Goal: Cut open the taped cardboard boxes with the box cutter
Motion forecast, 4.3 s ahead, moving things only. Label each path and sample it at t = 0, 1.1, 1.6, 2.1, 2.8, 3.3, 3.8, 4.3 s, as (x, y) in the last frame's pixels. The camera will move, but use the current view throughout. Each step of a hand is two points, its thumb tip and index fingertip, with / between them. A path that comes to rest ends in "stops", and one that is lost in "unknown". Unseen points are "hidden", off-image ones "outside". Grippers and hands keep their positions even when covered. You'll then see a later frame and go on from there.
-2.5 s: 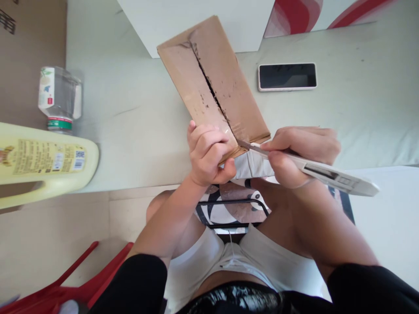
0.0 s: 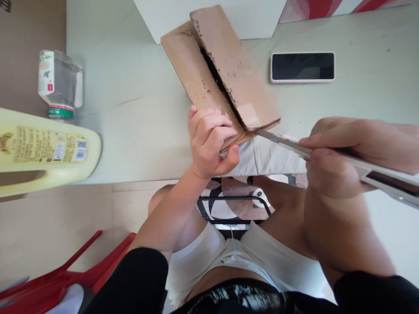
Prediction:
white box cutter: hidden (316, 137) (326, 136) (320, 140) (330, 141) (336, 138) (332, 138) (333, 136)
left hand: (235, 147)/(234, 138) (235, 147)/(232, 135) (234, 148)/(230, 137) (233, 145)/(228, 137) (234, 147)/(227, 136) (231, 148)/(222, 136) (232, 153)/(222, 140) (258, 166)/(260, 171)

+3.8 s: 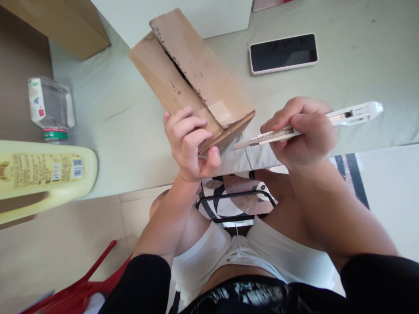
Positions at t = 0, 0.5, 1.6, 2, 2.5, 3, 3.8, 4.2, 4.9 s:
brown cardboard box: (191, 82) (194, 81) (194, 81) (192, 83) (172, 75) (195, 90) (224, 78) (221, 74) (225, 70)
white box cutter: (309, 126) (311, 124) (292, 108) (257, 121) (252, 125) (257, 129) (260, 138) (262, 143) (262, 143)
left hand: (214, 154)/(206, 142) (240, 164)/(242, 169) (241, 183)/(236, 180) (213, 153)/(171, 110) (149, 127)/(132, 110) (154, 124)/(150, 122) unknown
right hand: (280, 117)/(278, 131) (288, 115)/(285, 125) (271, 93)/(266, 94) (262, 121)/(245, 111) (260, 125)/(241, 114) (264, 125)/(246, 113) (240, 135)/(240, 111) (237, 129)/(242, 116) (257, 105)/(258, 99)

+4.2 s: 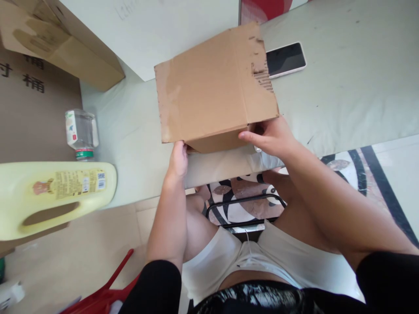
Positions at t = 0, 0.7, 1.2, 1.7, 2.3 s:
brown cardboard box: (216, 89) (218, 86) (212, 118) (205, 126) (213, 138)
left hand: (181, 135)/(188, 136) (168, 132)/(171, 137) unknown
right hand: (234, 135)/(239, 123) (248, 113)/(251, 107) (266, 102)/(251, 100) (263, 103)/(252, 114) (247, 122)/(239, 110)

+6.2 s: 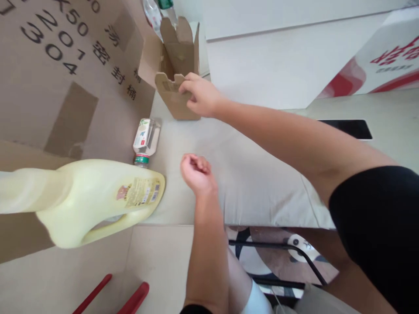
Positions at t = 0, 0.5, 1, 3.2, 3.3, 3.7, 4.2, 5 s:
brown cardboard box with tabbed flaps: (177, 74) (249, 159) (273, 166) (289, 136) (307, 128) (335, 133) (330, 142) (323, 146)
left hand: (188, 156)/(194, 162) (170, 165)/(198, 151) unknown
right hand: (194, 102)/(183, 97) (331, 181)/(334, 187) (342, 195)/(334, 192) (344, 207)/(314, 177) (343, 214)/(326, 175) (358, 220)/(364, 181) (348, 217)/(354, 187) (342, 219)/(375, 185)

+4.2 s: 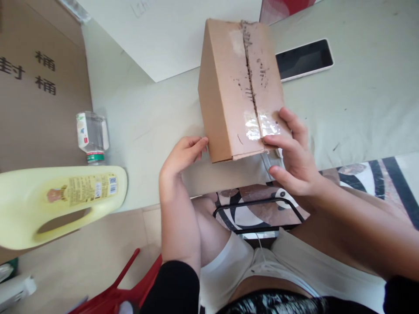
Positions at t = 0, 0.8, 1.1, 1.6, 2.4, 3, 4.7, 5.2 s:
white box cutter: (273, 133) (273, 133) (273, 133) (273, 133) (273, 133) (273, 133) hidden (264, 181)
brown cardboard box with tabbed flaps: (241, 92) (227, 99) (224, 100) stops
left hand: (208, 139)/(204, 154) (207, 144)/(196, 151) (203, 135)/(191, 150) (189, 127)/(177, 147) (168, 118)/(162, 147) (171, 145)/(157, 155) (236, 162)/(236, 148) (246, 173)/(235, 157)
right hand: (267, 171)/(261, 140) (264, 175)/(273, 134) (263, 174)/(271, 133) (266, 172)/(275, 131) (267, 167)/(271, 127) (268, 146)/(263, 129) unknown

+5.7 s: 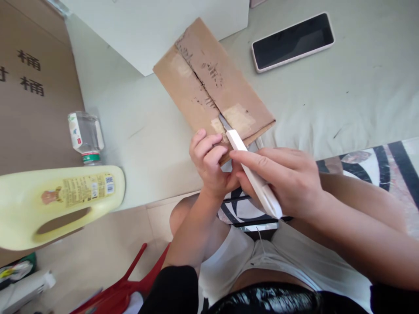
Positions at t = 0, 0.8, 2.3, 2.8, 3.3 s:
white box cutter: (252, 171) (260, 174) hidden (333, 195) (290, 129)
brown cardboard box with tabbed flaps: (213, 92) (214, 91) (221, 87) (216, 90) (182, 85)
left hand: (231, 170)/(225, 150) (234, 165)/(226, 150) (237, 160)/(229, 151) (229, 168)/(202, 142) (139, 147)/(143, 126)
right hand: (241, 169)/(228, 158) (251, 164)/(236, 157) unknown

